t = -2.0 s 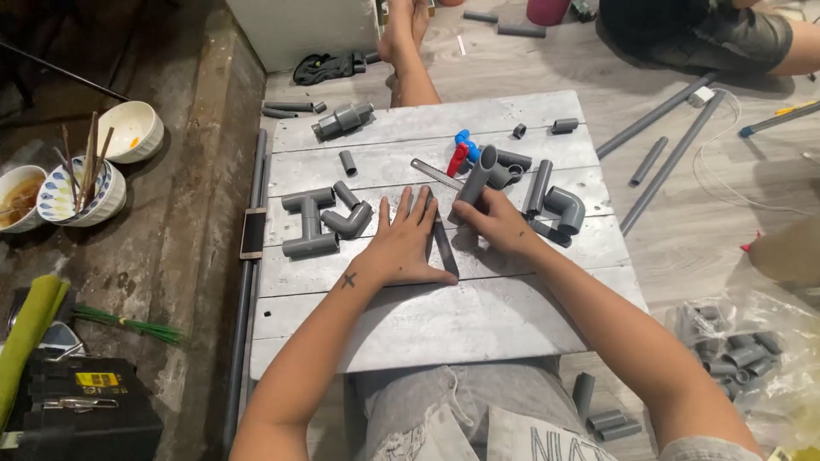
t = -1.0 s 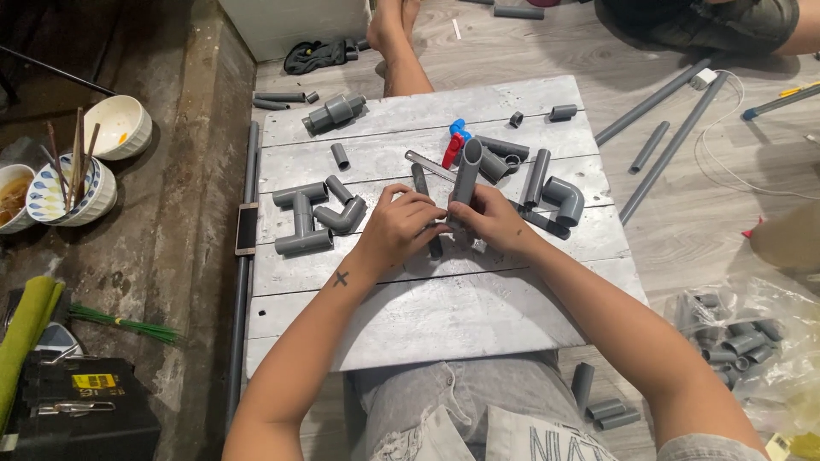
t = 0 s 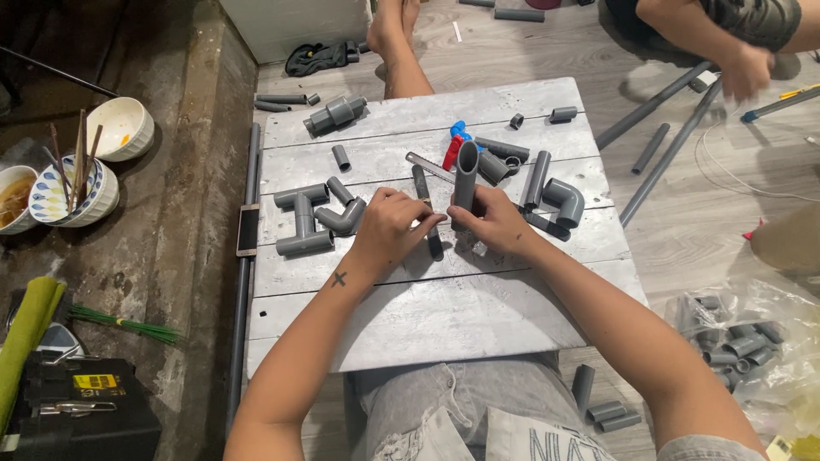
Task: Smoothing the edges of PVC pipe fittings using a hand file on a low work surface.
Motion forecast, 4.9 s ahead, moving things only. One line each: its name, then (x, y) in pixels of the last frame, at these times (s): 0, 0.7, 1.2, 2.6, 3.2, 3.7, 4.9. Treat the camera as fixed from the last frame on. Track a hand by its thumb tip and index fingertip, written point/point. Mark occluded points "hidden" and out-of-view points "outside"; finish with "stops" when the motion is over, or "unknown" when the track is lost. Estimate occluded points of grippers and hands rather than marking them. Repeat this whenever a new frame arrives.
short grey PVC pipe: (464, 183) (454, 201) (455, 195) (445, 203) (441, 194) (437, 209) (437, 190)
left hand: (439, 215)/(432, 214) (421, 205)/(431, 193) (424, 206)/(431, 191) (441, 249)/(431, 195) (448, 263)/(428, 194) stops
right hand: (448, 208)/(458, 217) (442, 221)/(456, 208) (447, 222)/(456, 202) (438, 225)/(446, 210) (432, 216)/(440, 203) (428, 230)/(435, 216) (426, 213)/(435, 195)

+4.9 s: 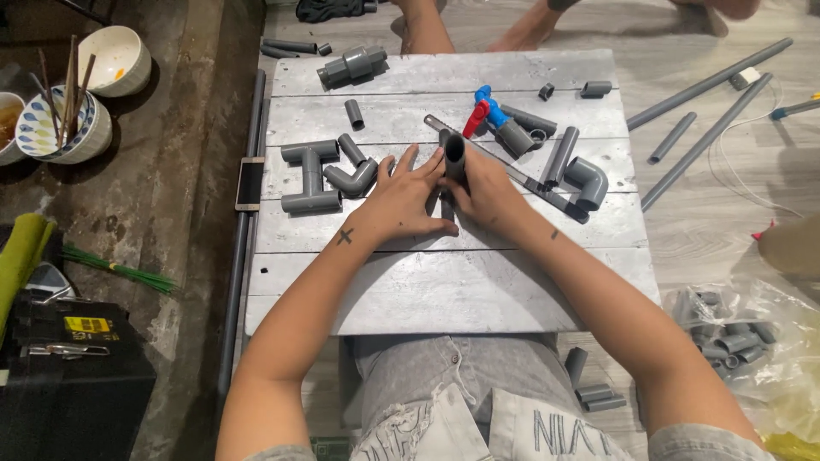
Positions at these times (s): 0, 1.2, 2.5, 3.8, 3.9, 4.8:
short grey PVC pipe: (454, 159) (447, 176) (449, 180) (464, 163) (475, 163) (488, 142)
left hand: (459, 234)/(446, 160) (452, 232)/(447, 159) (455, 235)/(451, 160) (457, 235)/(443, 160) (456, 234)/(441, 160) (459, 212)/(448, 180)
right hand: (439, 182)/(452, 165) (433, 197)/(443, 178) (448, 203)/(447, 180) (448, 187)/(461, 176) (456, 187)/(466, 173) (469, 158)/(487, 151)

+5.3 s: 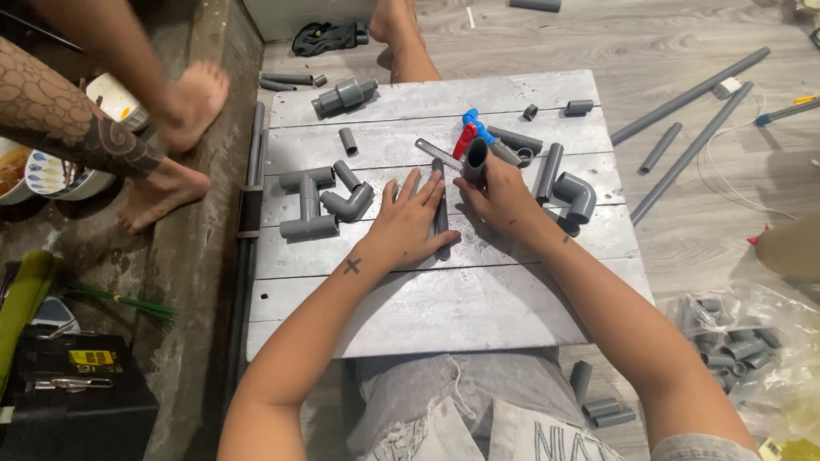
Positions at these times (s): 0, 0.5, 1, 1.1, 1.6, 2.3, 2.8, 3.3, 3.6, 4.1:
short grey PVC pipe: (474, 164) (474, 162) (481, 157) (479, 157) (468, 177) (465, 171) (464, 177) (459, 185) stops
flat dark hand file: (441, 209) (439, 207) (450, 229) stops
left hand: (462, 233)/(439, 184) (465, 248)/(453, 202) (450, 224)/(442, 221) (447, 209)/(424, 220) (450, 239)/(449, 221) (446, 242)/(444, 225) stops
right hand: (456, 181)/(470, 175) (458, 180)/(469, 172) (458, 174)/(477, 170) (456, 177)/(475, 170) (454, 199)/(467, 180) (454, 194)/(464, 175) (454, 199)/(467, 184) (446, 205)/(459, 189) (444, 208)/(457, 188) (454, 202)/(456, 170)

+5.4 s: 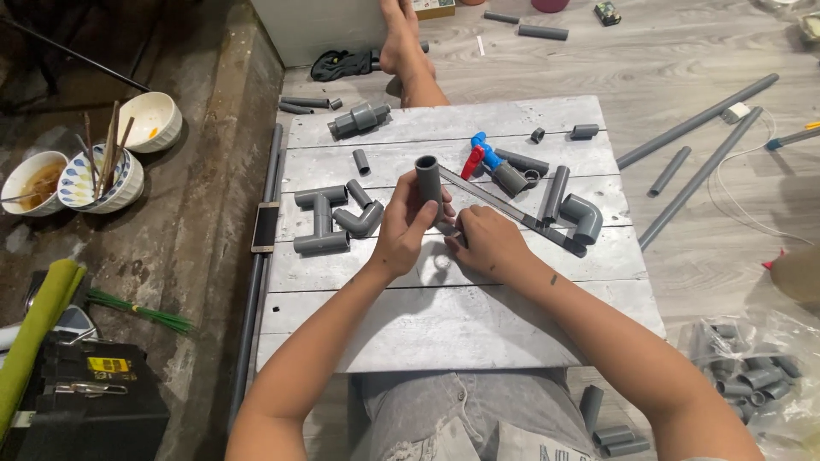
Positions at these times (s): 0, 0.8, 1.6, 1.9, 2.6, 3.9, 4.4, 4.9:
short grey PVC pipe: (430, 188) (422, 189) (445, 206) (436, 198) stops
flat dark hand file: (460, 229) (461, 188) (465, 203) (463, 203) (462, 212) stops
left hand: (432, 200)/(437, 172) (425, 200)/(430, 185) (454, 216)/(448, 197) (446, 208)/(439, 185) stops
right hand: (447, 243)/(463, 230) (467, 203)/(471, 197) (465, 213)/(448, 173) (468, 220)/(450, 177) (460, 234)/(452, 175) (454, 245)/(456, 187) (464, 237)/(448, 184) (463, 237)/(451, 184)

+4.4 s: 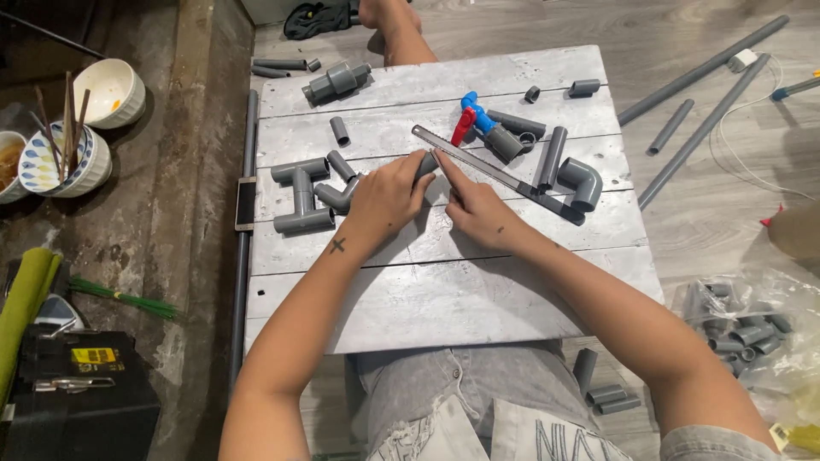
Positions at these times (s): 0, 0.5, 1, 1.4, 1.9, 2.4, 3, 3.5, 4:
short grey PVC pipe: (422, 169) (425, 169) (440, 178) (438, 181) (436, 177) (439, 179) (424, 165) (436, 175) (438, 177)
left hand: (428, 176)/(422, 156) (432, 178)/(428, 156) (443, 191)/(439, 170) (440, 194)/(438, 171) (438, 190)/(435, 168) (440, 188)/(439, 169) (432, 173)/(427, 156) (440, 187)/(438, 167) (441, 185)/(440, 164)

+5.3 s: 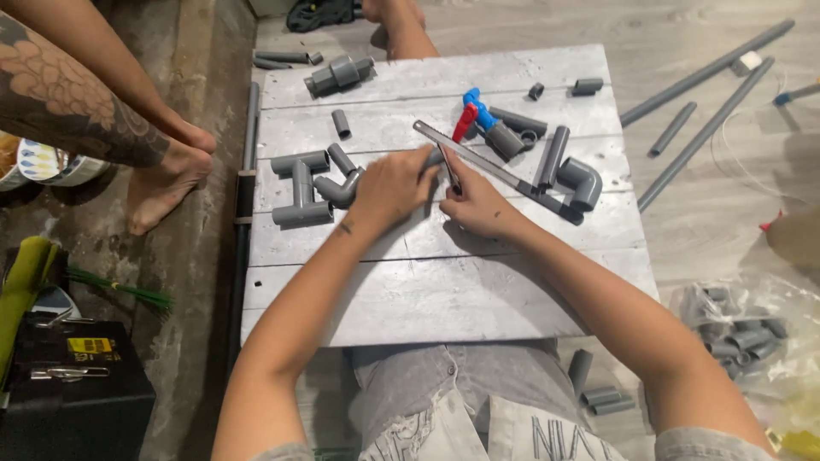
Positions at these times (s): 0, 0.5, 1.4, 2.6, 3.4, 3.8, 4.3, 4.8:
short grey PVC pipe: (429, 161) (439, 170) (429, 159) (429, 162) (431, 165) (442, 169) (408, 157) (401, 162)
flat dark hand file: (452, 175) (456, 171) (451, 173) (452, 172) (453, 167) (457, 158) (459, 152) (476, 164)
left hand: (433, 172)/(429, 151) (442, 178)/(439, 156) (434, 169)/(430, 148) (433, 174)/(433, 152) (440, 176)/(439, 153) (449, 179)/(447, 156) (418, 151)/(426, 139) (393, 146)/(411, 121)
right hand: (448, 209)/(444, 148) (446, 197)/(440, 141) (446, 206)/(443, 143) (447, 204)/(443, 141) (447, 201)/(445, 138) (450, 193)/(443, 128) (453, 169)/(441, 167) (470, 154)/(457, 140)

